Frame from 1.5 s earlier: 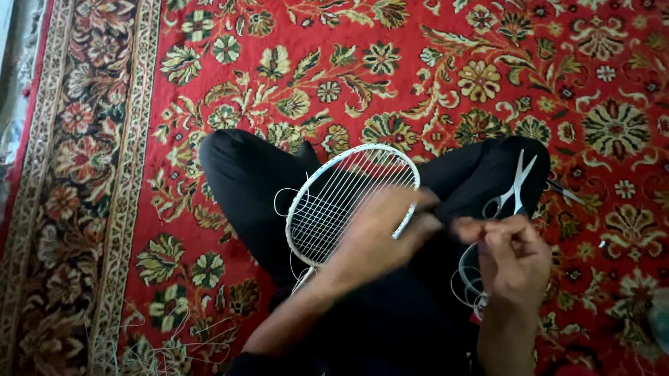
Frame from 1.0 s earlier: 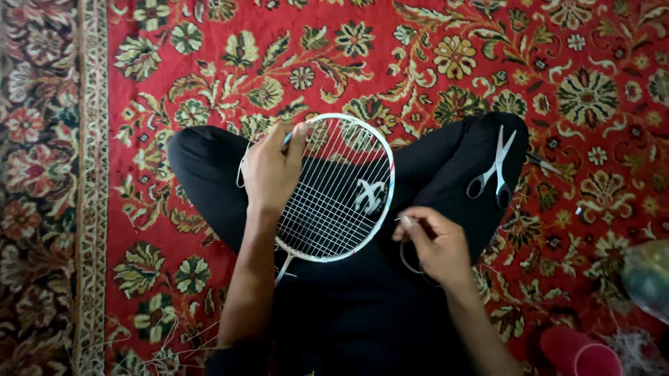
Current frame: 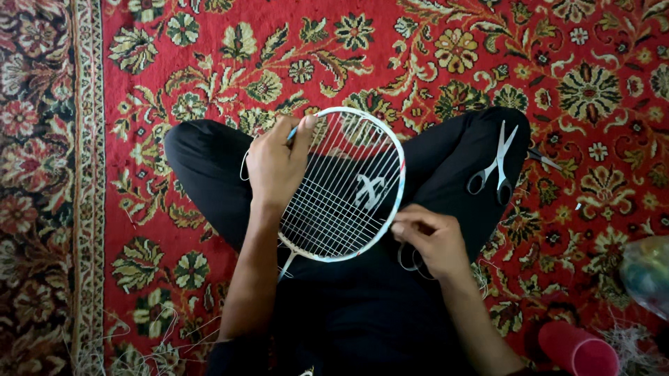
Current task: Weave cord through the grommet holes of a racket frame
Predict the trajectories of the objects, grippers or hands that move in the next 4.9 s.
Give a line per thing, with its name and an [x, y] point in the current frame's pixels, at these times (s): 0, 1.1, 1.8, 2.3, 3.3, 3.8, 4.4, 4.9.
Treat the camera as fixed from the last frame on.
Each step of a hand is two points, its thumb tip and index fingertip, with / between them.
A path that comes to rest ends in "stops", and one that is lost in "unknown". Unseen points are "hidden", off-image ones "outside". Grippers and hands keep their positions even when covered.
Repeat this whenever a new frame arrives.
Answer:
white badminton racket: [337, 186] [351, 196] [368, 210] [367, 218] [361, 222] [365, 221] [360, 217] [356, 217]
thin white racket cord: [406, 256] [415, 239] [436, 253] [441, 260] [432, 260] [432, 261] [436, 253] [444, 239]
left hand: [314, 123]/[309, 132] [332, 150]/[341, 135] [359, 168]/[368, 152] [353, 171]/[361, 154] [325, 165]/[323, 200] [334, 171]/[343, 166] [300, 170]/[314, 172] [288, 172]/[318, 194]
right hand: [390, 227]/[390, 216] [395, 201]/[405, 159] [409, 176]/[418, 133] [406, 172]/[410, 129] [382, 167]/[378, 129] [367, 170]/[355, 143] [330, 247]/[323, 247] [319, 206]/[326, 206]

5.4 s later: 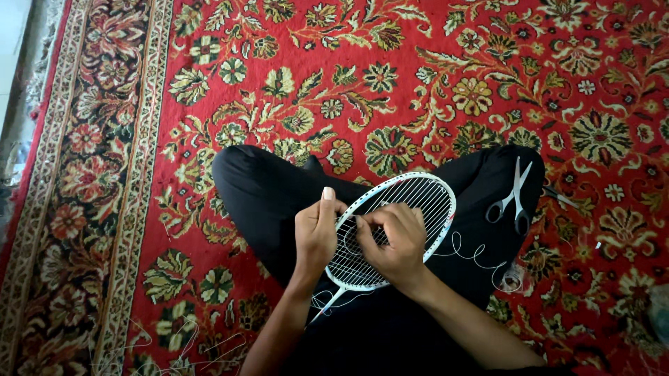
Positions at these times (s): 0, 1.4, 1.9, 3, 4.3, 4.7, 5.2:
white badminton racket: [387, 234] [296, 193] [350, 199] [375, 215] [402, 219] [400, 220] [396, 222]
thin white racket cord: [468, 254] [451, 224] [413, 269] [420, 258] [439, 270] stops
left hand: [332, 191]/[356, 213] [256, 133]/[261, 148] [308, 128]/[308, 152] [351, 175]/[355, 163] [350, 169]/[380, 159] [371, 179]/[382, 161] [357, 184]/[380, 167]
right hand: [355, 216]/[363, 225] [655, 238]/[632, 245] [416, 240]/[414, 237] [418, 221]/[430, 196] [447, 206]/[460, 160] [441, 194]/[451, 152] [430, 183]/[432, 143]

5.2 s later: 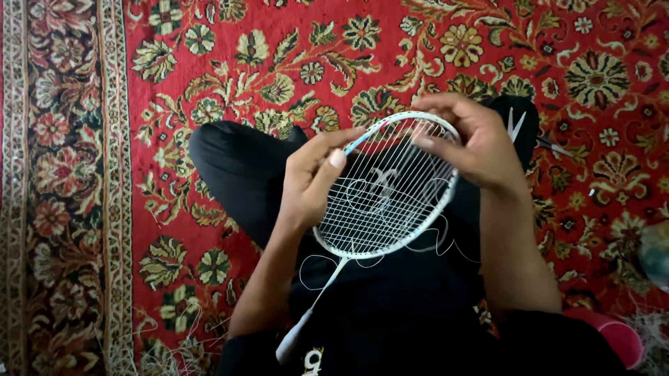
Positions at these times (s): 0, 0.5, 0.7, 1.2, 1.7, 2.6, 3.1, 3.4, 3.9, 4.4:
white badminton racket: [384, 188] [386, 190] [389, 192] [388, 193] [375, 202] [376, 200] [374, 199] [374, 199] [375, 200] [376, 210]
thin white racket cord: [431, 235] [435, 239] [438, 240] [437, 240] [435, 242] [353, 190] [344, 192] [344, 193] [335, 193] [331, 194]
left hand: [337, 150]/[361, 129] [352, 153]/[364, 132] [363, 158]/[375, 138] [364, 157]/[373, 136] [348, 158]/[354, 138] [333, 196]/[350, 184] [337, 199]/[350, 185] [337, 199]/[348, 183] [335, 206]/[346, 189] [344, 214]/[337, 180]
right hand: [417, 143]/[417, 98] [409, 141]/[408, 96] [406, 138]/[402, 100] [393, 143]/[382, 116] [372, 169]/[369, 166] [359, 190]/[362, 189] [347, 184]/[361, 182] [347, 184]/[359, 183] [345, 189]/[357, 187] [342, 197]/[345, 182]

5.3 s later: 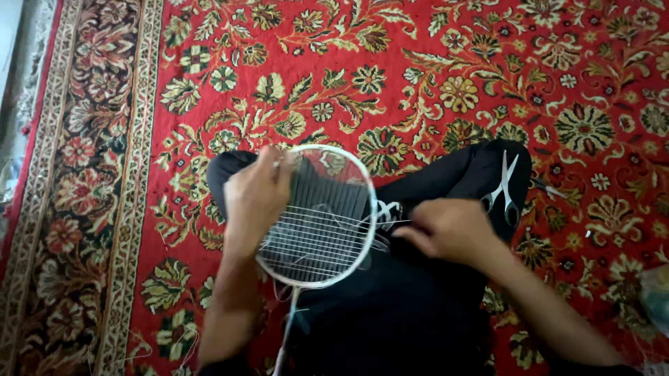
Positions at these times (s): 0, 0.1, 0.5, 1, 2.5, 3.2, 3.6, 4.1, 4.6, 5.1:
white badminton racket: [316, 218] [289, 214] [316, 202] [290, 187] [314, 189] [334, 192] [324, 189] [321, 186] [331, 186] [328, 188]
thin white racket cord: [387, 222] [401, 198] [357, 218] [444, 154] [445, 158] [397, 207] [434, 157] [445, 138] [393, 172] [392, 172]
left hand: [292, 160]/[283, 163] [263, 158]/[256, 160] [287, 134]/[277, 141] [245, 121]/[243, 140] [282, 125]/[274, 136] [311, 129]/[299, 136] [295, 126]/[288, 139] [292, 123]/[283, 138] [313, 124]/[304, 129] [390, 181]/[383, 178]
right hand: [409, 221]/[426, 208] [472, 180]/[488, 180] [436, 204]/[435, 163] [547, 123]/[544, 118] [512, 123]/[512, 119] [402, 205]/[403, 204] [496, 110]/[491, 113] [537, 84]/[533, 82] [384, 206]/[383, 202] [416, 202]/[410, 192]

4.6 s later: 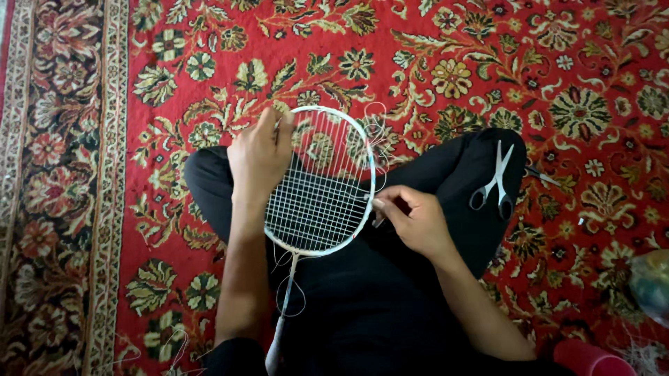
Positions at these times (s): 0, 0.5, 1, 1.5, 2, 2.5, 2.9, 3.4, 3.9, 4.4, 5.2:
thin white racket cord: [380, 167] [380, 166] [391, 161] [379, 165] [380, 174] [378, 182] [380, 184] [380, 183] [388, 168] stops
left hand: [293, 118]/[284, 123] [378, 178]/[370, 174] [375, 190]/[371, 184] [372, 169]/[366, 170] [371, 174]/[366, 174] [370, 173]/[364, 173] [371, 173]/[364, 174] [372, 174]/[365, 174] [364, 187]/[364, 186] [360, 198]/[359, 194] [362, 196]/[360, 195]
right hand: [372, 204]/[371, 199] [406, 196]/[400, 186] [410, 185]/[406, 172] [393, 184]/[391, 178] [403, 183]/[423, 154] [383, 200]/[394, 167] [381, 200]/[391, 170] [378, 197]/[388, 169] [376, 197]/[375, 194] [377, 195]/[376, 198] [373, 197]/[373, 199]

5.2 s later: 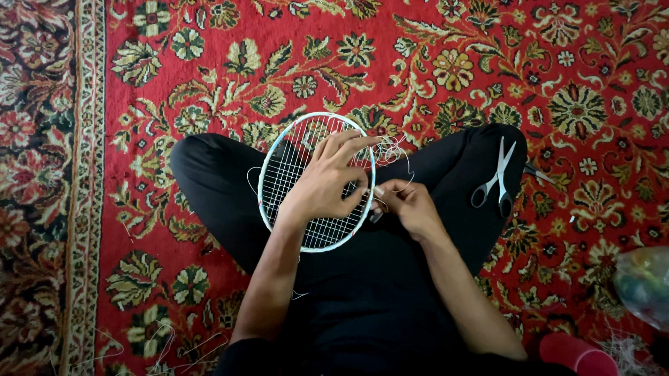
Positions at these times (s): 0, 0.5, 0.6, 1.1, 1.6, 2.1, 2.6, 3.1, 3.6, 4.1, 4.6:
white badminton racket: [317, 185] [316, 185] [315, 185] [315, 186] [315, 186] [314, 186] [315, 186] [315, 188] [328, 174] [321, 173] [321, 173]
left hand: [364, 190]/[361, 189] [365, 187]/[362, 184] [366, 186]/[362, 183] [361, 189]/[358, 186] [359, 193]/[355, 188] [364, 182]/[360, 179] [359, 184]/[356, 186] [373, 178]/[386, 153] [329, 164]/[329, 133] [396, 194]/[400, 177] [390, 182]/[395, 178]
right hand: [373, 191]/[372, 193] [377, 191]/[377, 191] [376, 190]/[376, 190] [375, 193]/[374, 192] [374, 196]/[372, 194] [371, 193]/[372, 191] [364, 212]/[370, 191] [363, 215]/[368, 211] [378, 203]/[389, 218] [407, 182]/[408, 180] [400, 175]/[398, 183]

